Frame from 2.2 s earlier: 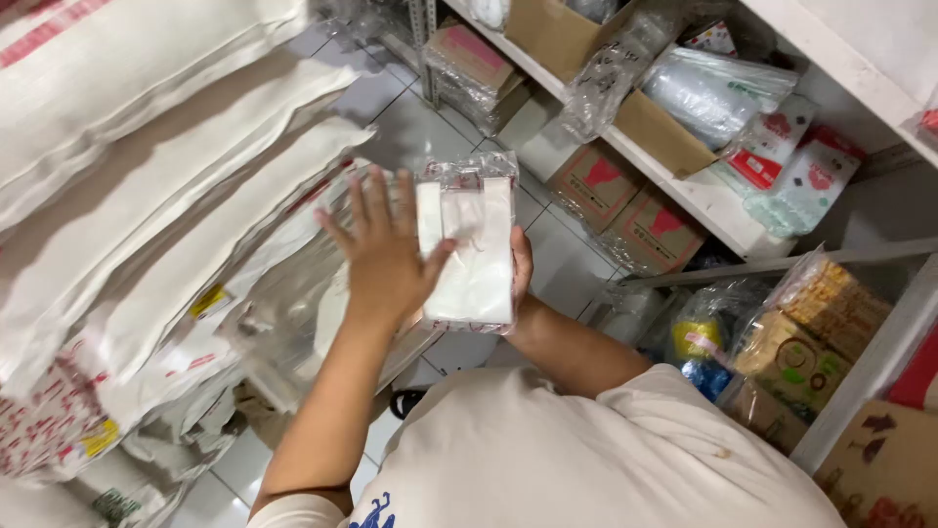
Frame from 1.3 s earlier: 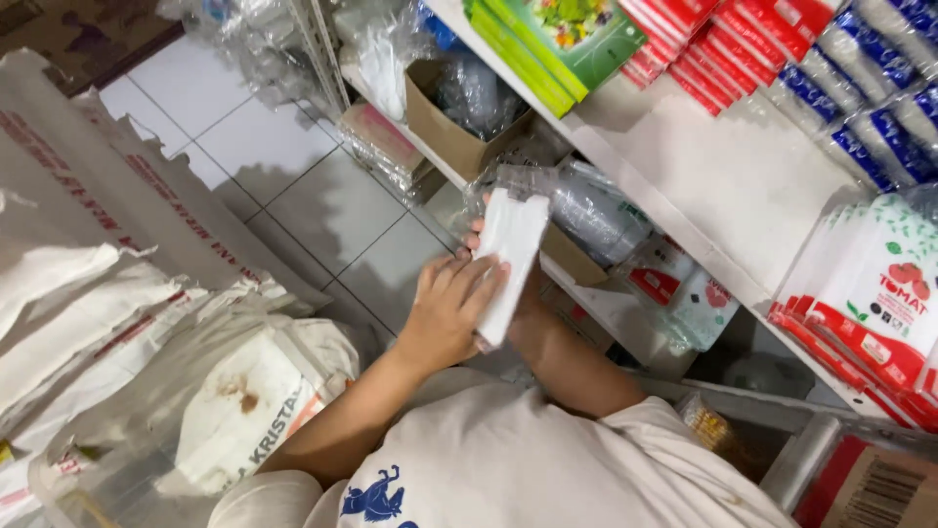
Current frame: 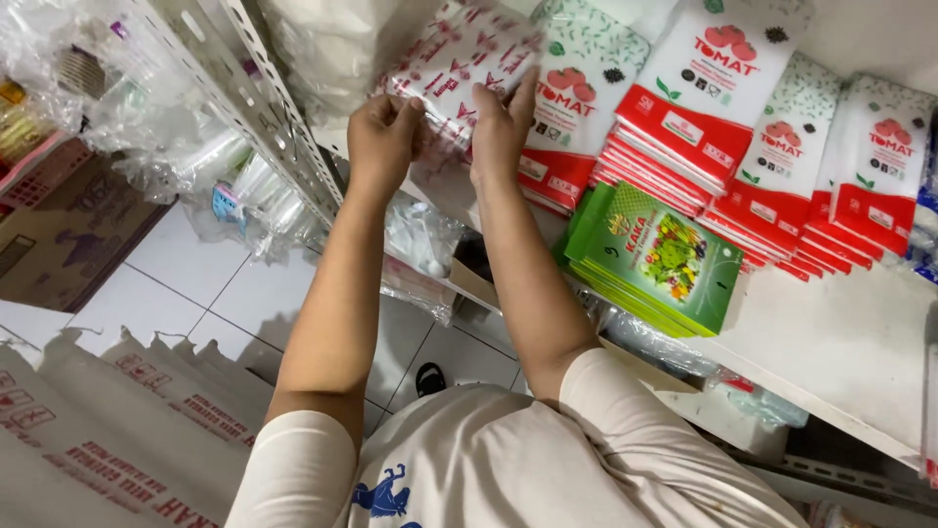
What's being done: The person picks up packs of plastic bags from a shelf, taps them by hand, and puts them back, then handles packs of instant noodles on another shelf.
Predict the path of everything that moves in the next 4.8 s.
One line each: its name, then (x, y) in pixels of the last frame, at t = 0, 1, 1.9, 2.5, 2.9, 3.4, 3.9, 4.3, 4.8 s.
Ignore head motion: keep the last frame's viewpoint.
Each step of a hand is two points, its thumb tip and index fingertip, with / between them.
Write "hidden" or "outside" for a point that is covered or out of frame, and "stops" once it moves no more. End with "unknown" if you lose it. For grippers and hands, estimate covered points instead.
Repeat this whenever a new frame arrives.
white plastic bag pack with red print: (462, 70) (438, 199) hidden hidden hidden hidden hidden hidden hidden
left hand: (418, 100)/(417, 122) (414, 354)/(434, 362) outside outside outside outside outside outside outside
right hand: (482, 84)/(532, 61) (510, 400)/(512, 337) outside outside outside outside outside outside outside

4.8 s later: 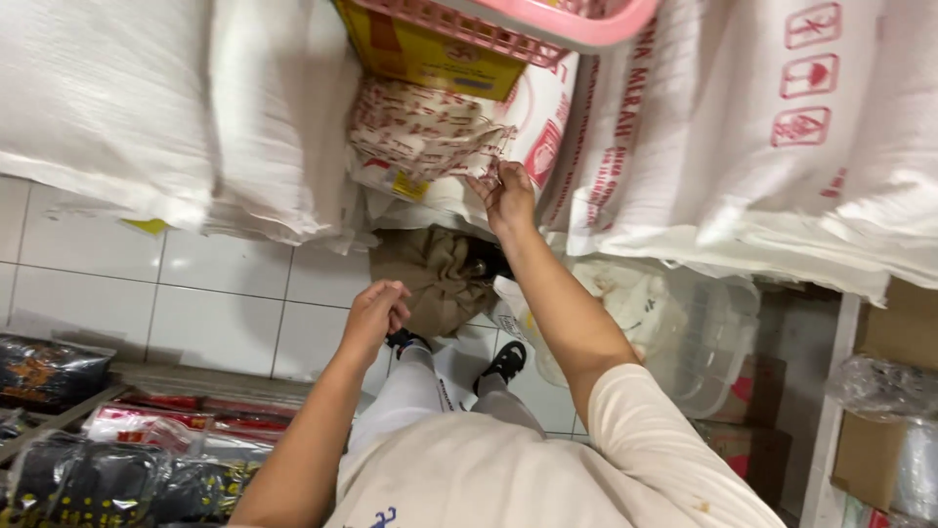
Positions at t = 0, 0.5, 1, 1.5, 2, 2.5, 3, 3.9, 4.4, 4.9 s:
white plastic bag pack with red print: (431, 132) (553, 233) (775, 279) (800, 317) (692, 292) (874, 292) outside outside outside outside
left hand: (395, 283)/(406, 293) (488, 206)/(536, 187) (691, 213)/(760, 213) (728, 254)/(755, 252) (628, 230)/(673, 230) (816, 388)/(842, 315) (935, 303)/outside outside outside outside
right hand: (504, 167)/(503, 166) (601, 238)/(577, 226) (748, 329)/(751, 301) (715, 297)/(782, 230) (632, 309)/(693, 225) (836, 286)/(770, 229) (935, 332)/(890, 280) outside outside outside

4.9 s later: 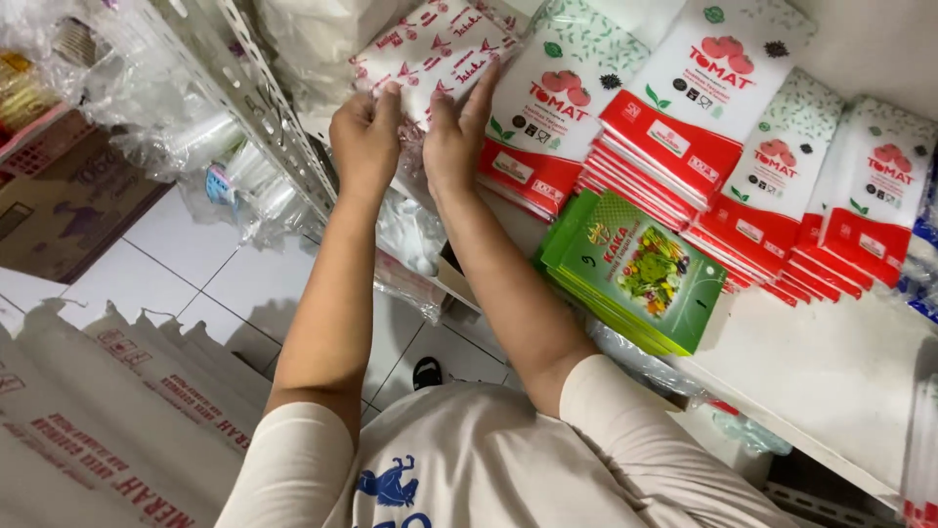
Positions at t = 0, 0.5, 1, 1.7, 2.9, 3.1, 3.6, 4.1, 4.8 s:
white plastic bag pack with red print: (437, 53) (411, 74) hidden hidden hidden hidden hidden hidden hidden
left hand: (391, 86)/(394, 121) (341, 153)/(367, 198) (347, 426)/(378, 443) outside outside outside outside outside outside
right hand: (439, 94)/(493, 59) (416, 172)/(468, 117) (460, 433)/(449, 372) (460, 510)/(441, 496) outside outside outside outside outside

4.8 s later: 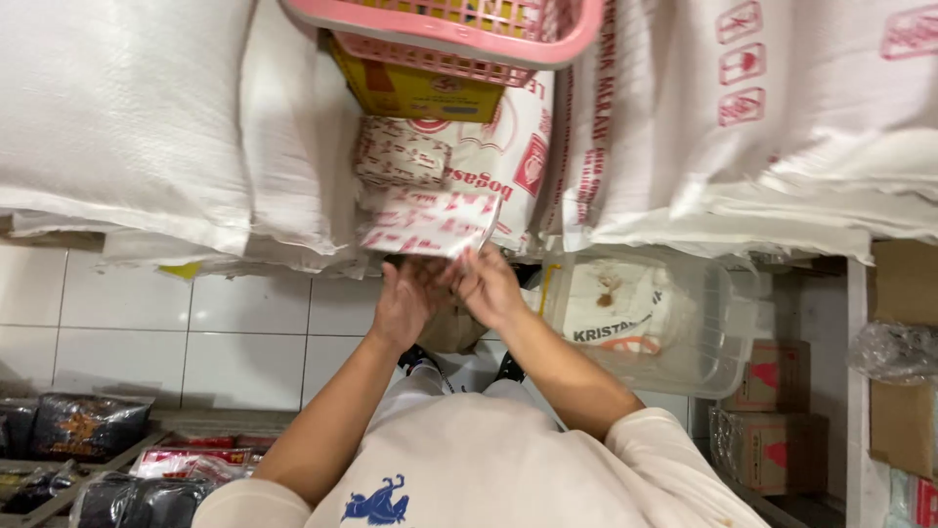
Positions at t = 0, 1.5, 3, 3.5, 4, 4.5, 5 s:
white plastic bag pack with red print: (431, 223) (800, 279) outside outside outside outside outside
left hand: (383, 266)/(431, 251) (732, 222)/(768, 216) outside outside outside outside outside
right hand: (473, 254)/(466, 246) (713, 309)/(758, 240) outside outside outside outside outside

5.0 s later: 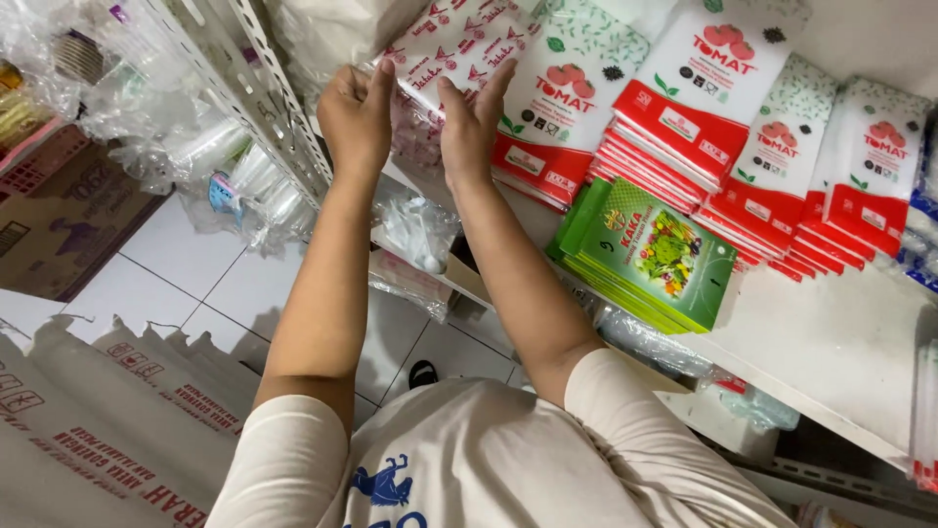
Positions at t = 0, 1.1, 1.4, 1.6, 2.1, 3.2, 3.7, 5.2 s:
left hand: (385, 61)/(373, 99) (417, 480)/(429, 485) outside outside outside outside outside outside
right hand: (447, 79)/(507, 57) (491, 441)/(479, 436) (495, 462)/(482, 457) (448, 502)/(436, 498) outside outside outside outside

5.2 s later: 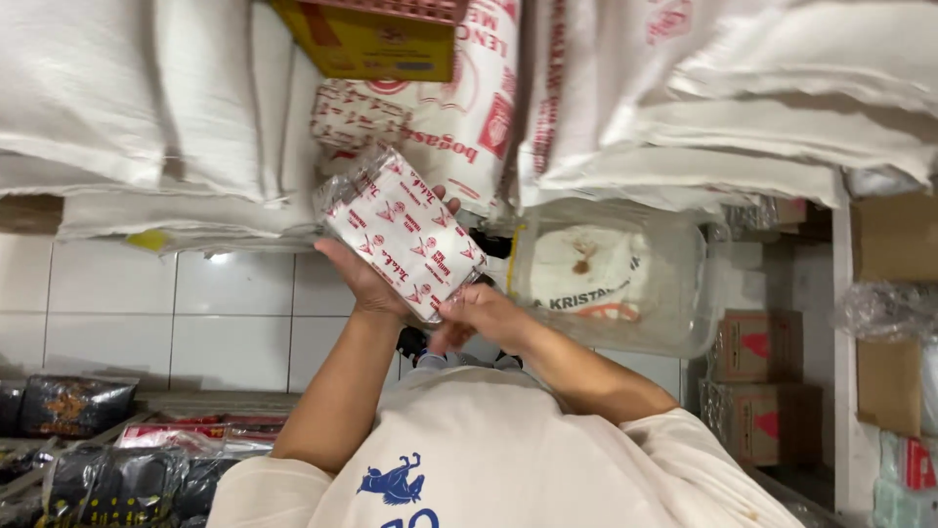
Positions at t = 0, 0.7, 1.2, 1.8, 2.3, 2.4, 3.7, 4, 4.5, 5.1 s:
white plastic bag pack with red print: (403, 235) (626, 273) (672, 285) (722, 221) (699, 244) (701, 230) outside outside outside outside
left hand: (312, 249)/(399, 175) (551, 247)/(617, 215) (608, 237)/(671, 229) (765, 395)/(791, 315) (670, 258)/(679, 176) (700, 314)/(723, 240) (909, 341)/(902, 325) (911, 286)/(889, 299) outside outside
right hand: (441, 311)/(435, 324) (619, 251)/(651, 190) (647, 251)/(676, 190) (751, 244)/(667, 208) (724, 269)/(697, 203) (714, 281)/(705, 218) outside outside outside outside

